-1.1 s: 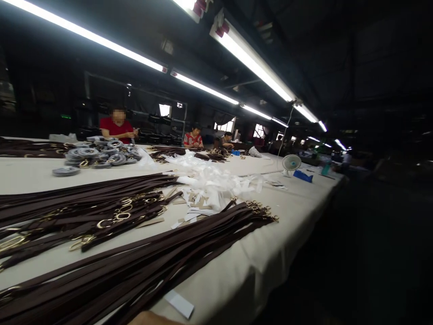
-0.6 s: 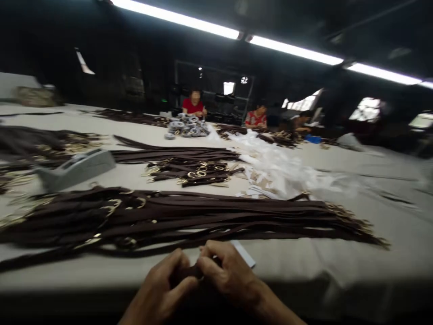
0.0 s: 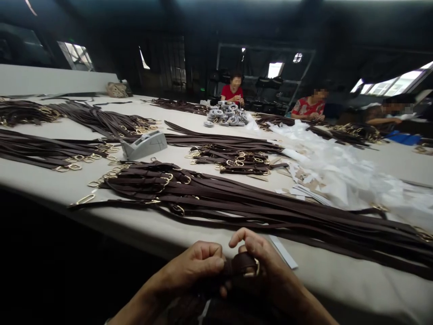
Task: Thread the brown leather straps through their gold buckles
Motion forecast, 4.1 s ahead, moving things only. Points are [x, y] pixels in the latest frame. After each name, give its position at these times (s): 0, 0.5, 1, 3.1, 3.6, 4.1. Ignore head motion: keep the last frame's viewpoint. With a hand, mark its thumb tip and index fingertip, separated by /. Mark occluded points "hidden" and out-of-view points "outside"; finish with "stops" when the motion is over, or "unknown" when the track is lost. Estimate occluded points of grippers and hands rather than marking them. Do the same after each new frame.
brown leather strap with gold buckle: [238, 265] [225, 260] [219, 243] hidden hidden hidden
left hand: [226, 261]/[220, 271] [217, 258]/[203, 262] [223, 255]/[226, 244] [119, 169]/[120, 168] [160, 167]/[164, 164] [201, 169]/[206, 165]
right hand: [245, 238]/[233, 247] [233, 248]/[243, 269] [222, 234]/[235, 252] unknown

